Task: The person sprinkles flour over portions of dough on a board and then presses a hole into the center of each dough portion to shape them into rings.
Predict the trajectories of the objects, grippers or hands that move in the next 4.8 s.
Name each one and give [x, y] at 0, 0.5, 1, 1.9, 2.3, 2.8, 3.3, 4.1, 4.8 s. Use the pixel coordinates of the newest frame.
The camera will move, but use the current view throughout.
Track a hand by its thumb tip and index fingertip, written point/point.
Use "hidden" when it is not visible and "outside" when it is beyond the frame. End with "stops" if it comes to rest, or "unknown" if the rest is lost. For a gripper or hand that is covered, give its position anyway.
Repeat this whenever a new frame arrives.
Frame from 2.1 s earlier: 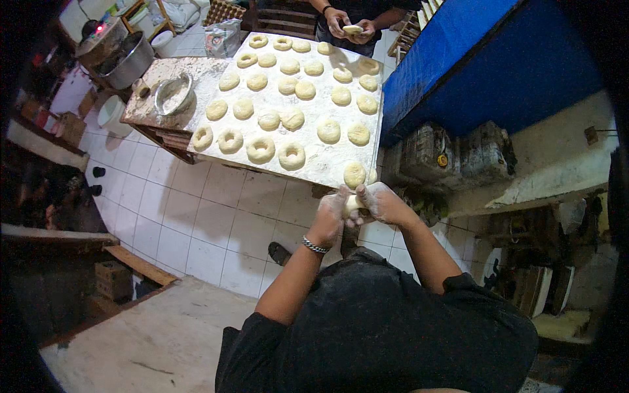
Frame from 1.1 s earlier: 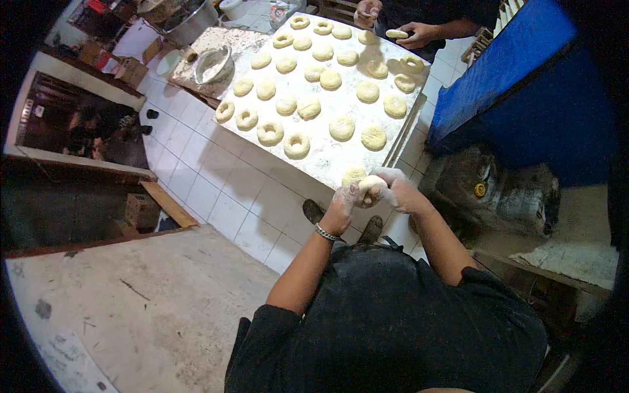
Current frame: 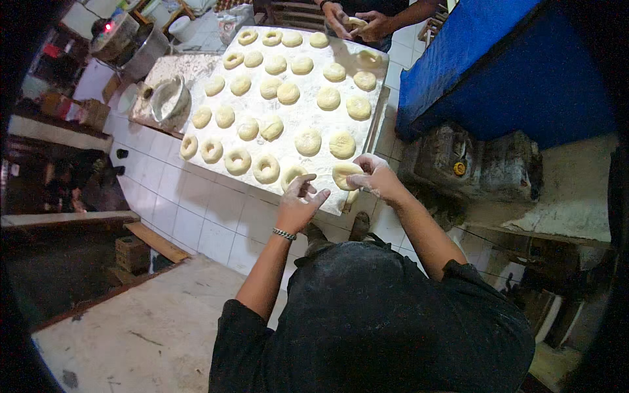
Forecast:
pale dough portion: [346, 176] [348, 202] [324, 212] [343, 200] [368, 217] [349, 252] [353, 245] [332, 194] [324, 193]
left hand: [321, 193]/[311, 181] [343, 211]/[336, 203] [318, 216]/[312, 209] [327, 187]/[337, 186] [353, 205]/[356, 221] [327, 238]/[349, 240] [316, 237]/[349, 236] [322, 198]/[321, 198] [340, 153]/[328, 145]
right hand: [345, 184]/[346, 172] [347, 210]/[338, 190] [326, 214]/[324, 203] [346, 209]/[340, 193] [356, 207]/[356, 215] [355, 227]/[349, 235] [358, 238]/[357, 234] [332, 187]/[331, 182] [344, 151]/[343, 139]

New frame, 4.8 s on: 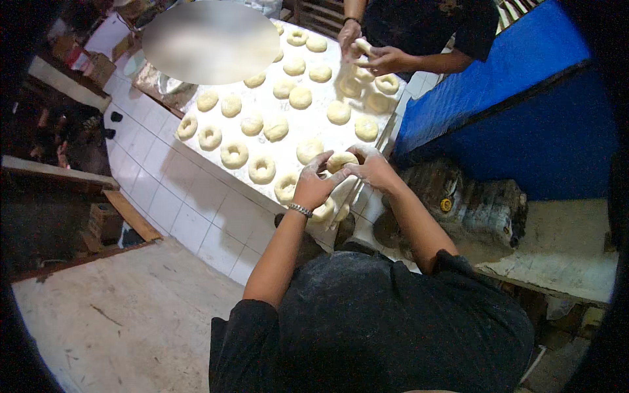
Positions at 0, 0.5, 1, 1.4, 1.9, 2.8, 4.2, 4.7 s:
pale dough portion: [341, 162] [347, 198] [318, 210] [298, 234] [336, 220] [340, 164] [348, 168] [348, 168]
pale dough portion: [310, 151] [310, 151] [310, 151] [310, 151] [310, 151] [308, 156] [303, 166] [290, 162]
left hand: [343, 171]/[332, 160] [347, 202]/[338, 196] [286, 193]/[304, 194] [271, 212]/[300, 215] [324, 210]/[334, 215] [301, 157]/[293, 145] [295, 139]/[301, 162] [286, 159]/[291, 162]
right hand: [345, 170]/[347, 158] [348, 210]/[340, 202] [319, 220]/[317, 203] [305, 239]/[300, 230] [341, 215]/[332, 212] [339, 157]/[346, 143] [311, 138]/[299, 152] [289, 190]/[294, 186]

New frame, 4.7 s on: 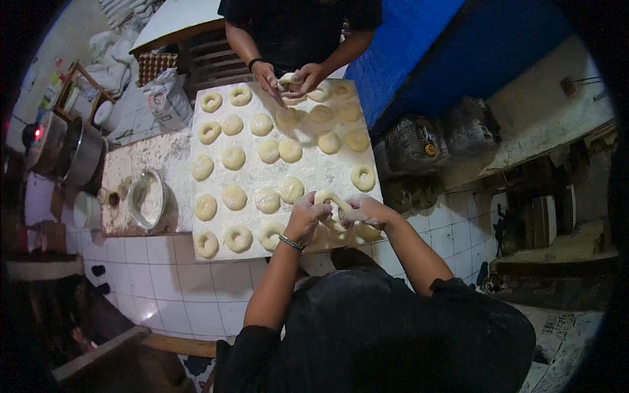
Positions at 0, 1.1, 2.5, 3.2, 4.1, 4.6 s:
pale dough portion: [331, 206] [335, 180] hidden [336, 181] stops
pale dough portion: [291, 190] [299, 190] [338, 211] [319, 202] [308, 183] [302, 185]
pale dough portion: [266, 199] [266, 199] [266, 199] [266, 199] [272, 194] [302, 213]
left hand: [332, 207]/[333, 206] [292, 194]/[285, 187] [328, 190]/[330, 188] [311, 219]/[312, 220] [270, 198]/[265, 188] [294, 219]/[286, 211]
right hand: [343, 228]/[341, 222] [314, 195]/[319, 177] [348, 203]/[340, 195] [322, 202]/[319, 207] [297, 195]/[302, 183] [301, 214]/[299, 209]

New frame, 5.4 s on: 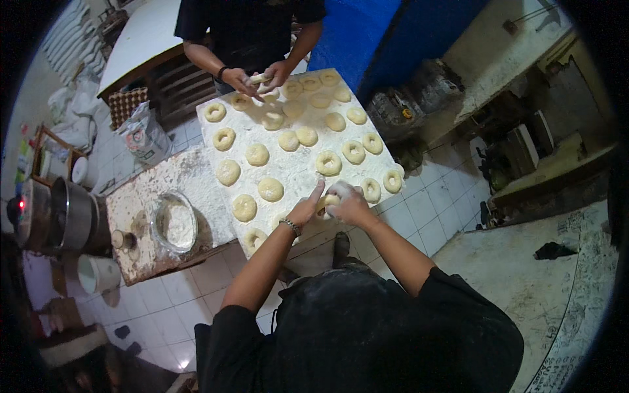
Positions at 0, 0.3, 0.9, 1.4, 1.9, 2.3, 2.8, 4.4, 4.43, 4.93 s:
pale dough portion: [327, 203] [356, 178] [368, 190] [313, 172] [303, 175] stops
pale dough portion: [270, 189] [270, 189] [270, 189] [270, 189] [270, 189] [290, 181] [322, 203] [365, 230] [367, 231] [377, 214]
left hand: [319, 183]/[325, 202] [332, 151]/[352, 161] [346, 174]/[358, 190] [306, 176]/[306, 179] [263, 196]/[256, 185] [289, 186]/[282, 181] [320, 207]/[313, 203] [359, 213]/[361, 233] [359, 213]/[362, 233] [372, 204]/[369, 218]
right hand: [329, 204]/[330, 192] [360, 187]/[360, 179] [378, 185]/[366, 182] [316, 168]/[317, 170] [301, 174]/[304, 167] [322, 173]/[324, 164] [328, 206]/[324, 194] [382, 208]/[357, 229] [389, 205]/[360, 229] [384, 196]/[367, 217]

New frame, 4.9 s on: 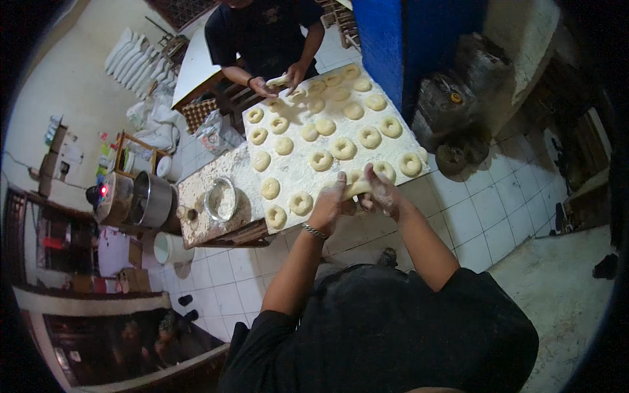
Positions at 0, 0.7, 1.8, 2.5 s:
pale dough portion: [356, 190] [313, 180] [296, 170] [291, 169]
pale dough portion: [269, 188] [269, 188] [269, 188] [291, 185]
left hand: [341, 178]/[350, 194] [296, 167]/[316, 184] [264, 187]/[260, 176] [285, 189]/[284, 183]
right hand: [353, 170]/[352, 194] [324, 160]/[321, 179] [300, 184]/[299, 174] [290, 190]/[293, 182]

